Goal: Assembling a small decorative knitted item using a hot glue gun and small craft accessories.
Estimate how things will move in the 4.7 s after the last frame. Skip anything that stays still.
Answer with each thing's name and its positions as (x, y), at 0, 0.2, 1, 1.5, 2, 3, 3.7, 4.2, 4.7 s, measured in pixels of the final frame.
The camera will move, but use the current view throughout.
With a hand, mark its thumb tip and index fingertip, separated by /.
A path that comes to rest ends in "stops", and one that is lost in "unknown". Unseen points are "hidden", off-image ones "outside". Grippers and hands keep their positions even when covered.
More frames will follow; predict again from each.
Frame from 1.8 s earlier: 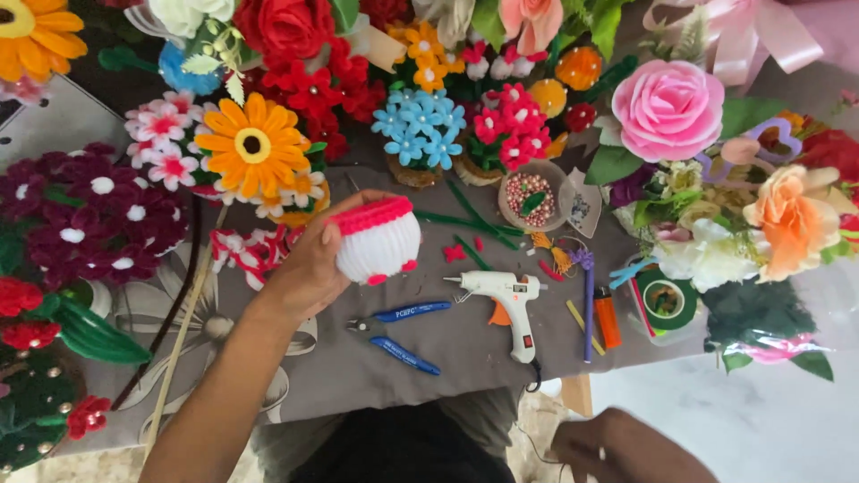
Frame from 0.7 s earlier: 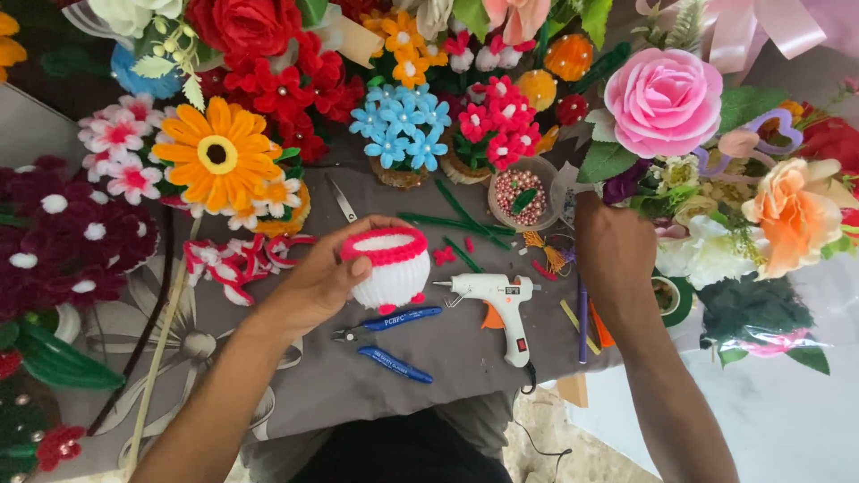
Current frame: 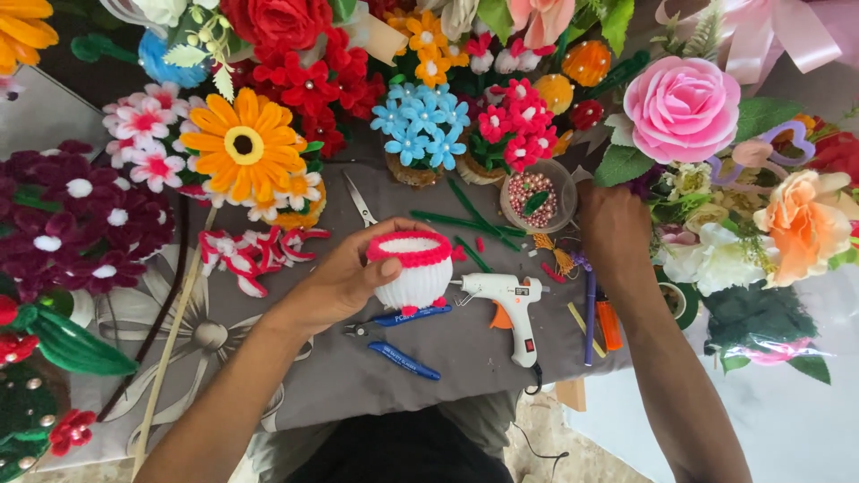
white knitted pot with red rim: (412, 270) (411, 269) (409, 269) (408, 269) (407, 268) (401, 262) stops
left hand: (400, 264)/(433, 232) (399, 262)/(434, 232) (397, 259)/(430, 230) (395, 262)/(431, 232) (395, 261)/(431, 231) (384, 253)/(419, 230) stops
right hand: (591, 205)/(592, 218) (593, 204)/(592, 217) (590, 207)/(586, 212) (587, 197)/(584, 205) (588, 197)/(586, 197) (595, 208)/(603, 211) (445, 351)/(443, 336) (613, 224)/(602, 232) (589, 217)/(594, 234)

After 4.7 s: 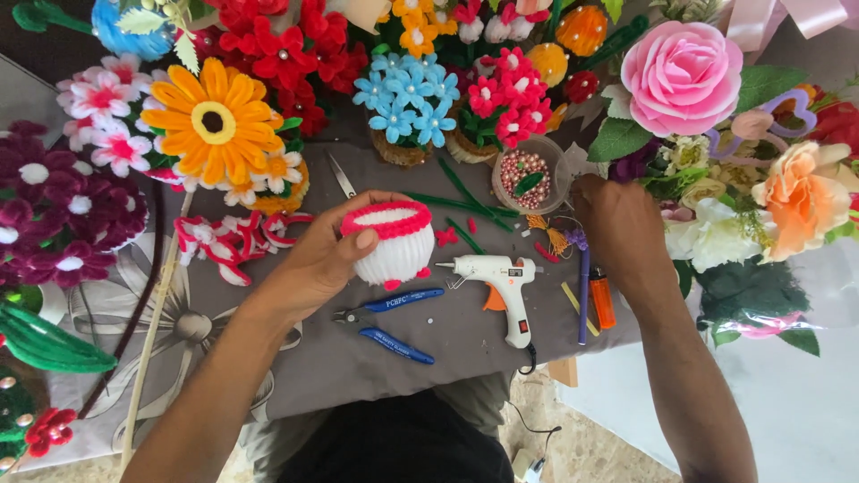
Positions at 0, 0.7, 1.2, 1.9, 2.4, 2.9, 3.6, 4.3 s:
right hand: (584, 195)/(589, 212) (573, 191)/(584, 205) (579, 200)/(582, 199) (573, 203)/(582, 200) (583, 204)/(583, 208) (592, 188)/(585, 194) (587, 182)/(586, 195) (606, 192)/(608, 187)

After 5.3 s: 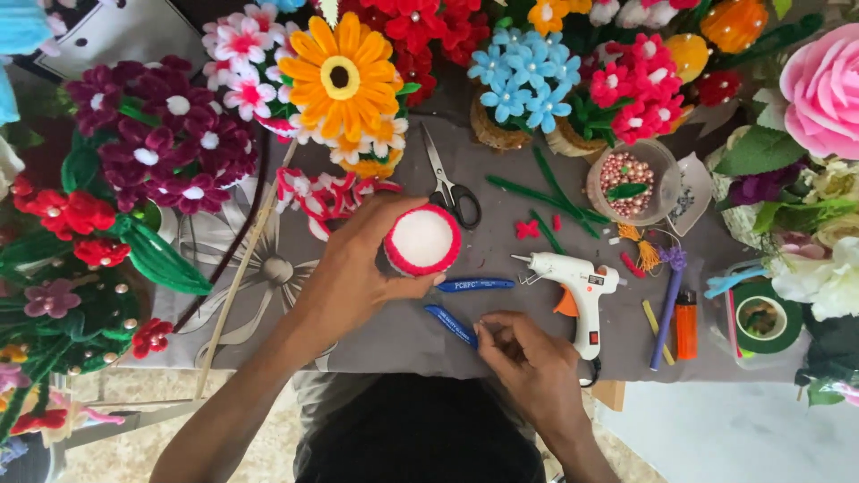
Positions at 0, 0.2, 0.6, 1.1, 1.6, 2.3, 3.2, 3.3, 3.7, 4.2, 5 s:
tiny silver rhinestone: hidden hidden hidden (494, 329) (493, 333) (490, 320) (544, 375) (538, 370) (518, 340) (511, 316) (477, 274)
left hand: (441, 282)/(426, 201) (442, 292)/(438, 214) (454, 290)/(430, 231) (488, 336)/(496, 330) (488, 335)/(496, 336) (487, 321)/(490, 319) (523, 382)/(527, 353) (522, 373)/(537, 355) (508, 345)/(517, 333) (496, 321)/(512, 306) (467, 277)/(483, 273)
right hand: (480, 334)/(486, 322) (481, 334)/(487, 324) (484, 328)/(492, 318) (494, 338)/(505, 322) (496, 342)/(502, 325) (491, 326)/(497, 315) (552, 390)/(538, 378) (539, 377)/(532, 369) (522, 341)/(516, 329) (516, 317)/(504, 308) (568, 334)/(593, 324)

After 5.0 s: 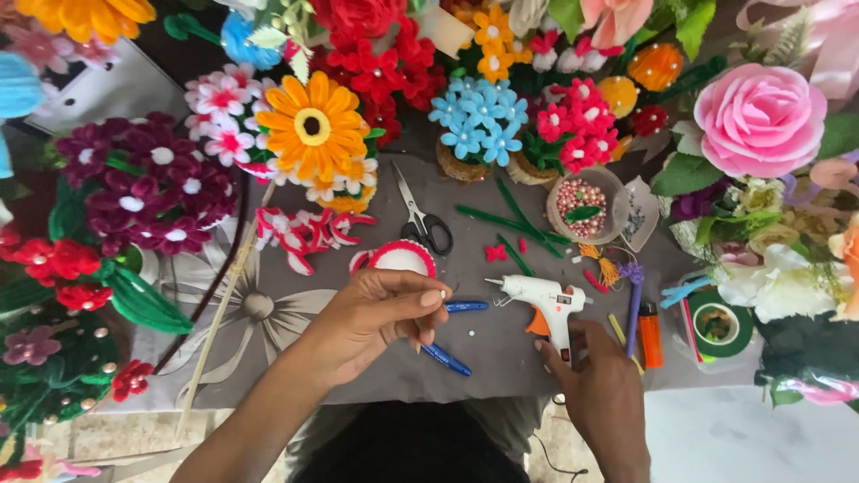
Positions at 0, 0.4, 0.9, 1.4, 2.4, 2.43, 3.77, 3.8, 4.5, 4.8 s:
white hot glue gun: (553, 301) (576, 319) (627, 316) (605, 266) (568, 282) (567, 282) stops
tiny silver rhinestone: (444, 294) (443, 283) (461, 260) (466, 209) (465, 216) stops
left hand: (435, 297)/(451, 293) (432, 287)/(449, 287) (453, 266)/(467, 258) (458, 219)/(472, 206) (455, 226)/(469, 209) stops
right hand: (539, 348)/(563, 337) (570, 367)/(579, 345) (589, 354)/(616, 297) (567, 289)/(550, 258) (546, 311)/(542, 295) (546, 310)/(540, 298) (558, 319)/(582, 276) (554, 318)/(582, 275) (552, 318)/(580, 272) (550, 319)/(558, 293)

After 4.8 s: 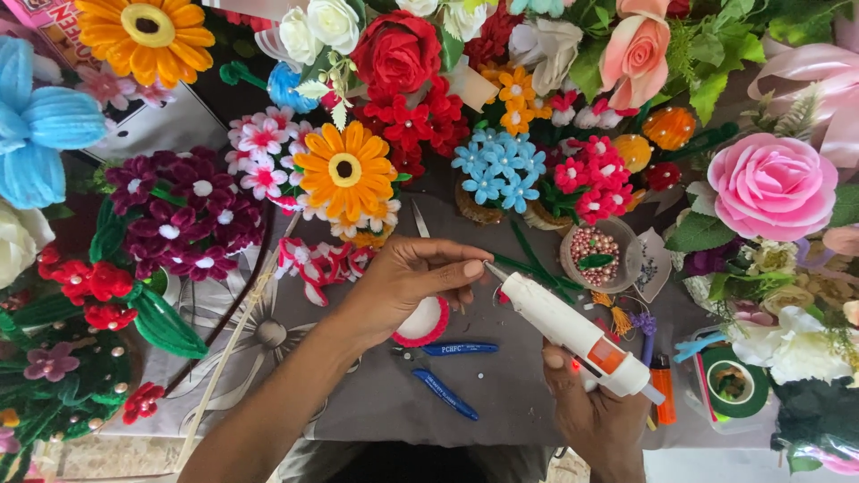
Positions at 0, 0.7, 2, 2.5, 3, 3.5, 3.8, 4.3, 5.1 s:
white hot glue gun: (580, 338) (579, 339) (579, 339) (577, 339) (629, 357) (596, 362) (581, 352) (576, 348) (566, 395)
tiny silver rhinestone: (483, 263) (484, 262) (485, 262) (484, 262) (478, 259) (481, 283) (466, 326) (463, 364) (425, 357)
left hand: (477, 273)/(490, 258) (477, 273)/(491, 259) (476, 271)/(488, 257) (474, 271)/(487, 256) (470, 267)/(482, 255) (471, 293)/(481, 276) (459, 340)/(469, 314) (458, 370)/(471, 351) (418, 366)/(432, 346)
right hand: (563, 367)/(572, 340) (557, 369)/(570, 351) (560, 370)/(569, 346) (554, 365)/(562, 354) (610, 367)/(585, 378) (562, 370)/(565, 399) (550, 359)/(551, 388) (552, 342)/(546, 386) (461, 352)/(434, 280)

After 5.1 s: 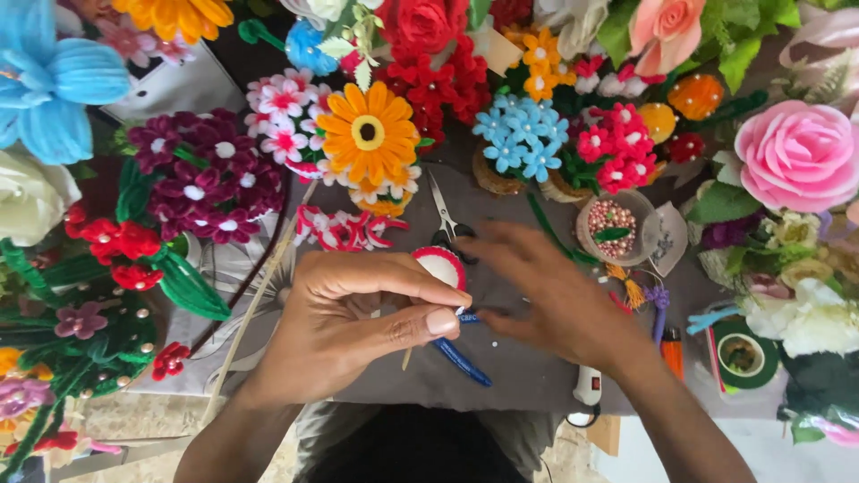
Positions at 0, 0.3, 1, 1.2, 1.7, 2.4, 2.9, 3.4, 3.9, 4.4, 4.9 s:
white knitted pot with red rim: (439, 270) (434, 277) (538, 259) (534, 255) (529, 270) (526, 252) stops
tiny silver rhinestone: (460, 310) (427, 274) (500, 243) (505, 243) hidden hidden hidden hidden hidden hidden hidden
left hand: (454, 318)/(467, 300) (423, 287)/(433, 262) (492, 258)/(502, 233) (497, 255)/(509, 236) (499, 284)/(511, 255) (499, 281)/(513, 253) (497, 278)/(512, 250) (500, 279)/(513, 251) (501, 279)/(513, 252) (510, 270)/(519, 248) (510, 271)/(522, 249)
right hand: (480, 317)/(456, 245) (440, 310)/(407, 265) (527, 273)/(524, 223) (524, 266)/(520, 226) (506, 302)/(507, 234) (502, 285)/(506, 219) (501, 283)/(505, 216) (501, 281)/(506, 219) (500, 283)/(504, 220) (507, 276)/(510, 219) (506, 279)/(509, 219)

